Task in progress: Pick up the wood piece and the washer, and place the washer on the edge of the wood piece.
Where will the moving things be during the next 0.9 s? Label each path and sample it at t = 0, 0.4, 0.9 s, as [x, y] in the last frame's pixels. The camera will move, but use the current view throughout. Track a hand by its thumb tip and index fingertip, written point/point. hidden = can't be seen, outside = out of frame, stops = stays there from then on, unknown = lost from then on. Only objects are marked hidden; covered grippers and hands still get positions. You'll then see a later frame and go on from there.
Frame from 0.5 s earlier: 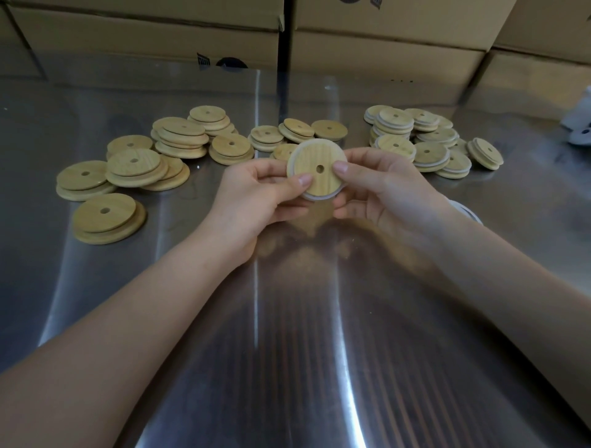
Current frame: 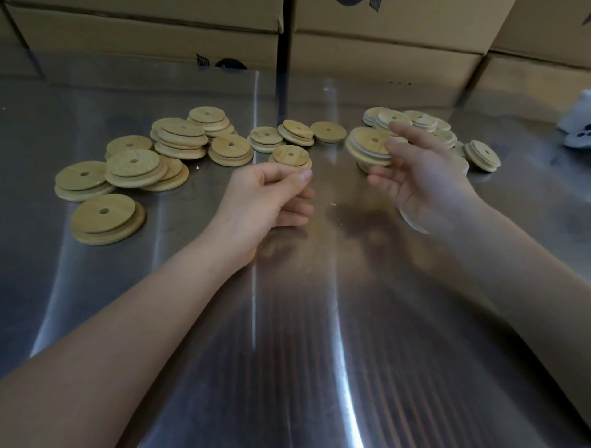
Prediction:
round wooden lid with white washer: [373, 144] [411, 147] [412, 140]
left hand: [307, 174]/[312, 178] [305, 174]/[317, 187] [309, 181]/[322, 193]
right hand: [386, 143]/[385, 126] [400, 154]/[410, 140] [409, 152]/[414, 133]

